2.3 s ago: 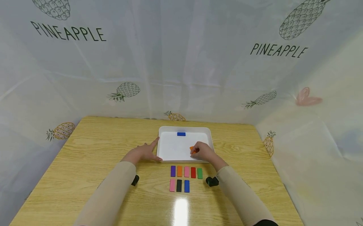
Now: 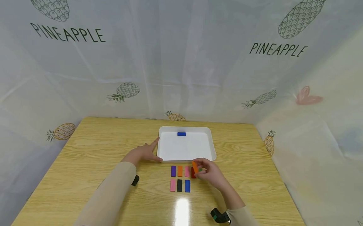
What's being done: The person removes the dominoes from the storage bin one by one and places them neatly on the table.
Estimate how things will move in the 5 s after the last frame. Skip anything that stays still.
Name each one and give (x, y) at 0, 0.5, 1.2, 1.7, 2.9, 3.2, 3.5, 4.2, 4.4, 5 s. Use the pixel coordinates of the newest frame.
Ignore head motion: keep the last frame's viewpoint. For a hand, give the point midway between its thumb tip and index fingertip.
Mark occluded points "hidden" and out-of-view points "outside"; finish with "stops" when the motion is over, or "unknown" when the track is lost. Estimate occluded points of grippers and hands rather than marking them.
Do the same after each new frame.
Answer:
orange domino: (195, 168) (197, 178) (196, 184) stops
right hand: (195, 170) (196, 181) (194, 189) (193, 190) (193, 191) (194, 183) (192, 167) (185, 147) (184, 144) (181, 140)

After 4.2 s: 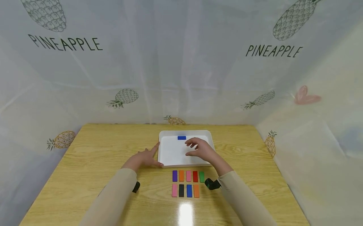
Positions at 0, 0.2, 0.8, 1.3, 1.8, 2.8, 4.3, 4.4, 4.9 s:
blue domino: (181, 137) (181, 137) (181, 138) (182, 138) (182, 143) (184, 152) (194, 164) (195, 166) (201, 176)
right hand: (186, 151) (184, 148) (181, 144) (180, 144) (182, 147) (183, 155) (194, 168) (195, 170) (200, 180)

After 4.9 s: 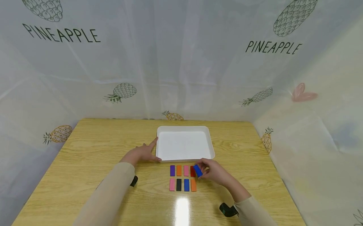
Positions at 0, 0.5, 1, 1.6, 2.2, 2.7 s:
blue domino: (198, 171) (200, 178) (201, 184) stops
right hand: (198, 175) (200, 184) (201, 190) stops

